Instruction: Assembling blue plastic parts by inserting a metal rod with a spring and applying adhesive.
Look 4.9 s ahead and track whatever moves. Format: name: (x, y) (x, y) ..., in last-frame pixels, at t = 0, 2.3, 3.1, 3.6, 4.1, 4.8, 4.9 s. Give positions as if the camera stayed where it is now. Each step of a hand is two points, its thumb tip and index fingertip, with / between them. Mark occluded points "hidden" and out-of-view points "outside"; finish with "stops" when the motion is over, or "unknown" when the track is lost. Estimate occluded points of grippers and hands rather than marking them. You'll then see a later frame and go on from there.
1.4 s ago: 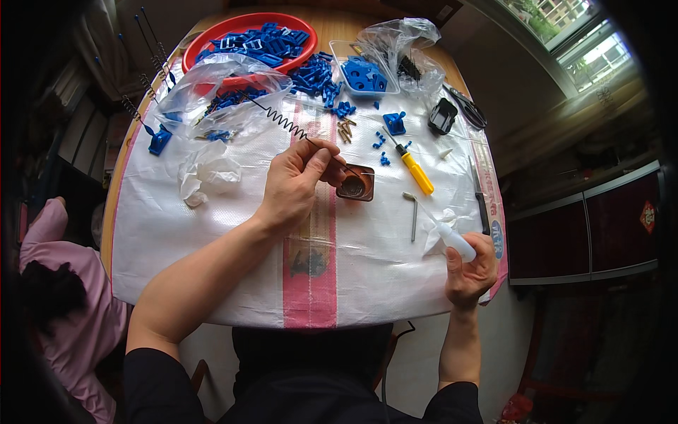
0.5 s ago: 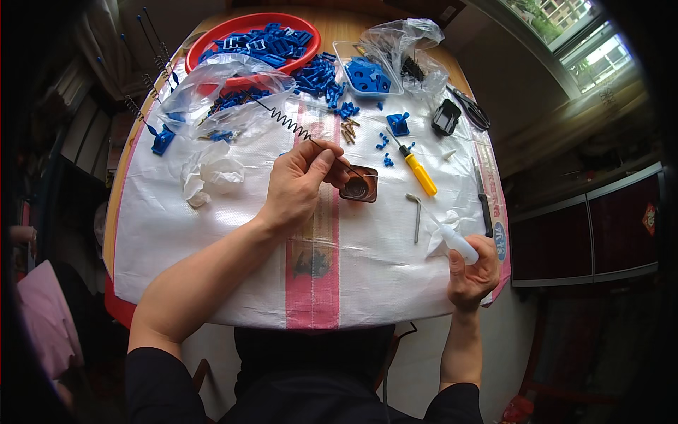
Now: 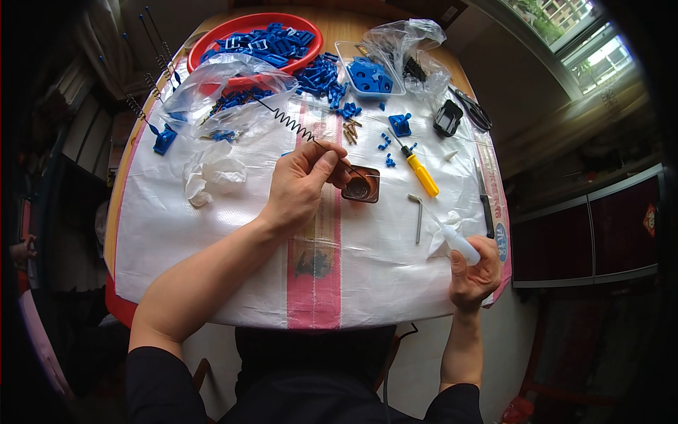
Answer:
white glue bottle with long nozzle: (461, 245) (460, 244) (460, 245) (459, 245) (460, 246) (491, 229) (491, 226)
right hand: (453, 251)/(467, 241) (452, 251)/(468, 241) (452, 251)/(468, 241) (452, 252)/(467, 242) (453, 252)/(468, 242) (493, 231)/(495, 223) (494, 226)/(494, 214)

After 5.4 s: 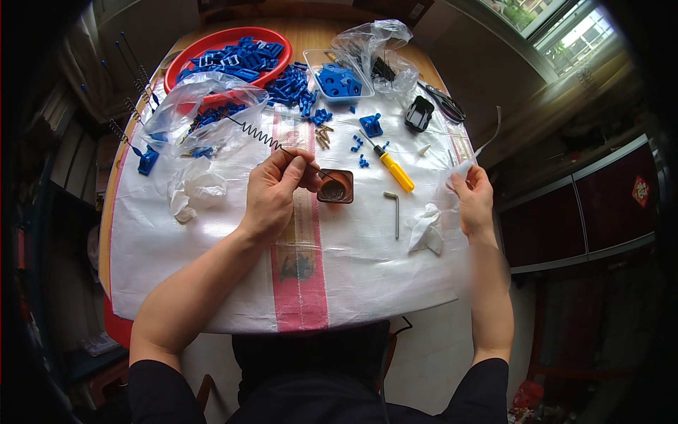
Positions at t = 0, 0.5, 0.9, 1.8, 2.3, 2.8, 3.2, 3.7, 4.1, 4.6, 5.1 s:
black coiled metal rod: (280, 147) (279, 147) (278, 148) (268, 146) (258, 139) (260, 144) (261, 144) (263, 144) (264, 144) (269, 146) (271, 152)
white glue bottle with long nozzle: (462, 173) (449, 162) stops
left hand: (302, 160)/(313, 158) (301, 161)/(312, 159) (301, 161)/(311, 159) (292, 157)/(304, 156) (285, 151)/(299, 147) (287, 157)/(301, 150) (289, 155)/(303, 154) (290, 157)/(305, 152) (292, 157)/(306, 153) (295, 160)/(311, 156) (301, 166)/(315, 162)
right hand: (454, 173)/(456, 166) (440, 167)/(453, 156) (465, 169)/(483, 164) (357, 142)/(356, 139) (347, 173)/(342, 169) (344, 176)/(336, 172) unknown

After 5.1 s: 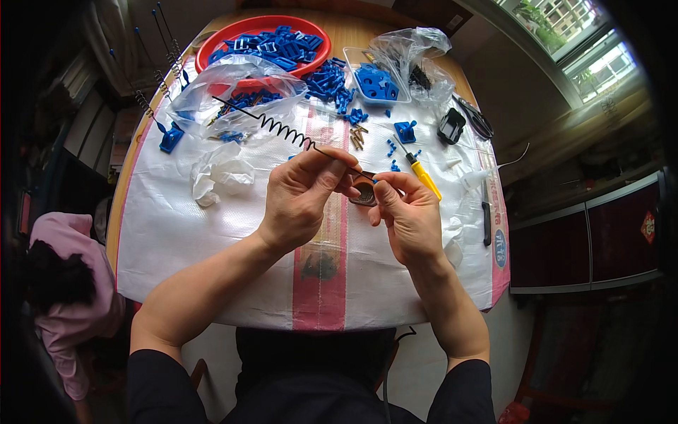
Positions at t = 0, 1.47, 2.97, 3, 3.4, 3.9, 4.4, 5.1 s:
black coiled metal rod: (312, 146) (306, 149) (257, 85) (264, 88) (290, 133) (287, 130) (290, 134) (296, 134)
small blue tip cap: (375, 181) (381, 178) (353, 125) (356, 127) (356, 171) (346, 184) (347, 193) (355, 195)
left hand: (342, 165)/(356, 163) (339, 164)/(353, 157) (298, 100)/(317, 99) (300, 101)/(318, 100) (319, 147)/(330, 148) (310, 146)/(324, 153) (310, 151)/(324, 160) (321, 155)/(333, 162)
right hand: (380, 184)/(375, 179) (392, 180)/(379, 174) (471, 233)/(477, 235) (473, 229)/(480, 233) (464, 228)/(474, 210) (367, 201)/(378, 183) (356, 207)/(369, 193) (380, 209)/(406, 190)

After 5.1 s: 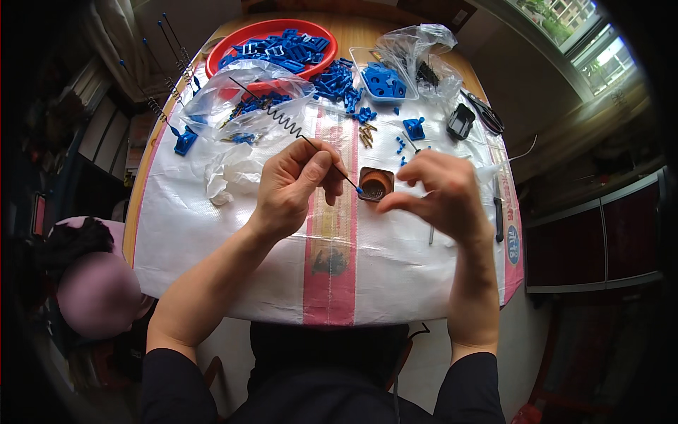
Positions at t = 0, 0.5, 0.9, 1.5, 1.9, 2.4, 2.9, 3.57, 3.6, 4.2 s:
black coiled metal rod: (300, 135) (305, 151) (317, 168) (324, 173) (325, 173) (304, 142) (288, 139) (279, 131) (281, 133) (285, 134)
small blue tip cap: (359, 191) (356, 185) (359, 189) (362, 192) (365, 189) (369, 186) (358, 177) (350, 165) (351, 166) (354, 169)
small crumpled white tissue: (458, 228) (464, 233) (417, 219) (388, 212) (364, 201) (463, 226) stops
left hand: (325, 154)/(337, 160) (332, 167)/(342, 171) (343, 179)/(347, 178) (344, 183)/(350, 181) (345, 182)/(354, 182) (331, 159)/(344, 161) (317, 151)/(330, 155) (308, 142)/(320, 145) (310, 143)/(322, 147) (314, 144)/(326, 148)
right hand: (384, 204)/(410, 185) (465, 235)/(472, 224) (423, 224)/(424, 215) (393, 214)/(409, 218) (375, 215)/(379, 214) (467, 219)/(472, 211) unknown

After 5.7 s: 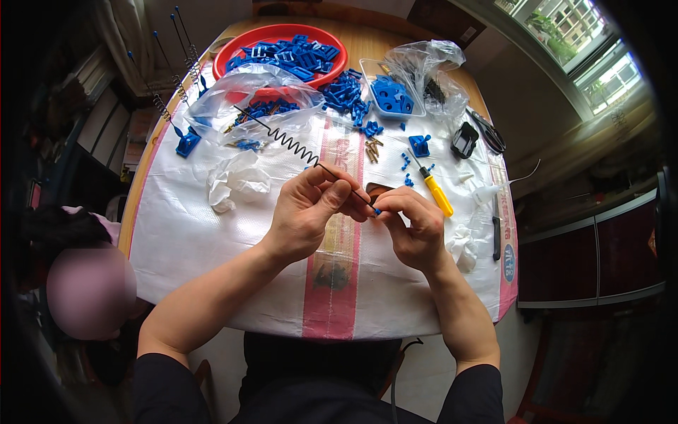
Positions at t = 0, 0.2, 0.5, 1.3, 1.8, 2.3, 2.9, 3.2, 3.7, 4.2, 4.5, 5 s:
black coiled metal rod: (317, 162) (316, 163) (317, 162) (318, 163) (282, 133) (276, 131) (295, 139) (323, 162) (320, 164) (359, 178) (329, 194) (281, 215)
small blue tip cap: (377, 211) (377, 214) (375, 215) (374, 218) (354, 180) (340, 171) (347, 193) (349, 234) (347, 238) (382, 252) (355, 265) (311, 282)
brown square container: (379, 194) (379, 194) (379, 194) (379, 194) (379, 194) (383, 199) (391, 215) (400, 212) (371, 276) (399, 290) (407, 299) (409, 255)
left hand: (343, 184)/(356, 186) (343, 184)/(356, 188) (343, 184)/(355, 189) (342, 186)/(355, 188) (309, 150)/(326, 153) (297, 142)/(309, 146) (312, 155)/(321, 161) (329, 181)/(338, 191) (324, 184)/(337, 195) (367, 198)/(377, 210) (338, 221)/(345, 227) (291, 237)/(301, 244)
right hand: (378, 213)/(379, 206) (377, 215)/(378, 208) (377, 217)/(378, 210) (375, 219)/(377, 212) (393, 207)/(405, 176) (378, 221)/(393, 164) (394, 232)/(391, 186) (398, 229)/(401, 197) (366, 296)/(368, 242) (394, 309)/(404, 264) (399, 317)/(410, 275) (398, 277)/(413, 233)

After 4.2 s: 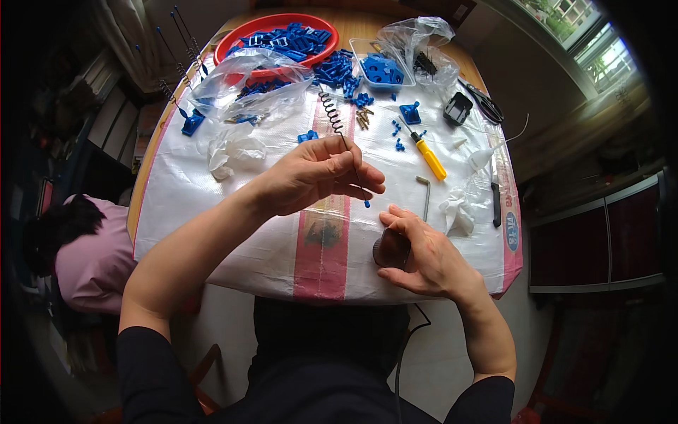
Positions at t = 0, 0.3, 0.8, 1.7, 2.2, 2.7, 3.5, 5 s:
black coiled metal rod: (340, 132) (315, 152) (270, 172) (300, 116) (295, 125) (284, 116) (280, 116) hidden
small blue tip cap: (367, 204) (342, 219) (299, 236) (345, 176) (337, 187) (328, 175) (336, 161) (351, 188)
brown square container: (391, 249) (400, 260) (396, 210) (375, 172) (339, 192) (314, 196) (382, 165) (379, 151)
left hand: (348, 150)/(360, 163) (324, 175)/(332, 182) (280, 191)/(290, 199) (311, 133)/(324, 142) (306, 142)/(315, 151) (291, 130)/(306, 138) (299, 127)/(311, 134) unknown
right hand: (387, 270)/(395, 222) (393, 280)/(401, 234) (387, 233)/(400, 188) (373, 193)/(377, 154) (343, 215)/(344, 163) (328, 215)/(335, 162) (372, 176)/(391, 136) (354, 190)/(356, 183)

